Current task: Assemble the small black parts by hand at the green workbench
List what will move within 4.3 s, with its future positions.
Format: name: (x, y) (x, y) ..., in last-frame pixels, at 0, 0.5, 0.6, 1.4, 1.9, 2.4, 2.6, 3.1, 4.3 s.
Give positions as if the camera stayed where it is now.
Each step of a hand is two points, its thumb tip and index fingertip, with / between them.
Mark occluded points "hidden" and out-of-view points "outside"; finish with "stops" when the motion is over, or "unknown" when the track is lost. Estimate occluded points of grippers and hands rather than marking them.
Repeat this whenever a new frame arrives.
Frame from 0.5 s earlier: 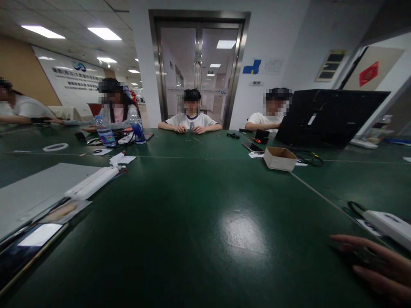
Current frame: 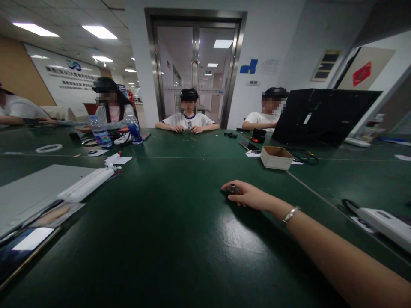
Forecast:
small black plastic part: (232, 191) (205, 173) (206, 173) (207, 172) (202, 170) (203, 170) (203, 169) (202, 170) (199, 174)
right hand: (229, 198)/(223, 190) (199, 179)/(201, 176) (199, 180)/(202, 178) (200, 175)/(202, 173) (202, 170)/(204, 167) (207, 168)/(206, 165) (206, 168)/(207, 165) (206, 170)/(205, 165) (203, 177)/(202, 171)

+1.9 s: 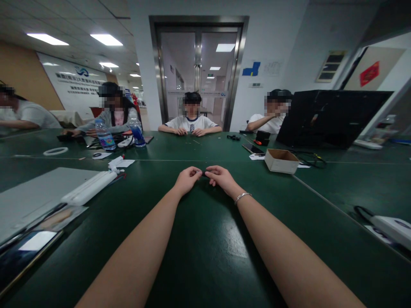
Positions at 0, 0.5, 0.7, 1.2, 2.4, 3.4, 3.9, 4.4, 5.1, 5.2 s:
left hand: (202, 173)/(202, 173) (200, 172)/(202, 171) (200, 171)/(200, 170) (200, 171)/(200, 172) (196, 169)/(194, 183) (199, 172)/(200, 171) (203, 173)/(201, 172) (202, 173)/(201, 171) (200, 170)/(198, 181) (199, 170)/(197, 181)

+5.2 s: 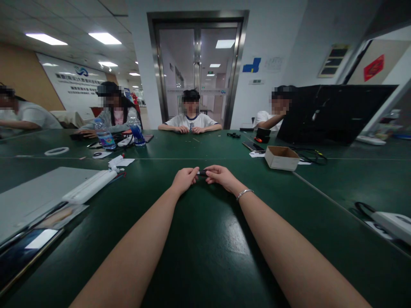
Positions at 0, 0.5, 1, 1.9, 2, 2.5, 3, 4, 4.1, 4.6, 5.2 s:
left hand: (199, 168)/(197, 179) (197, 167)/(194, 181) (201, 169)/(199, 169) stops

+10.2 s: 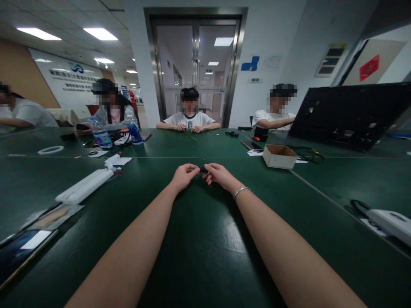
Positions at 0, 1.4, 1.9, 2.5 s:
left hand: (201, 170)/(199, 169) (197, 164)/(195, 177) stops
right hand: (204, 166)/(204, 168) (202, 171)/(201, 168) (203, 174)/(202, 166) (203, 177)/(201, 169)

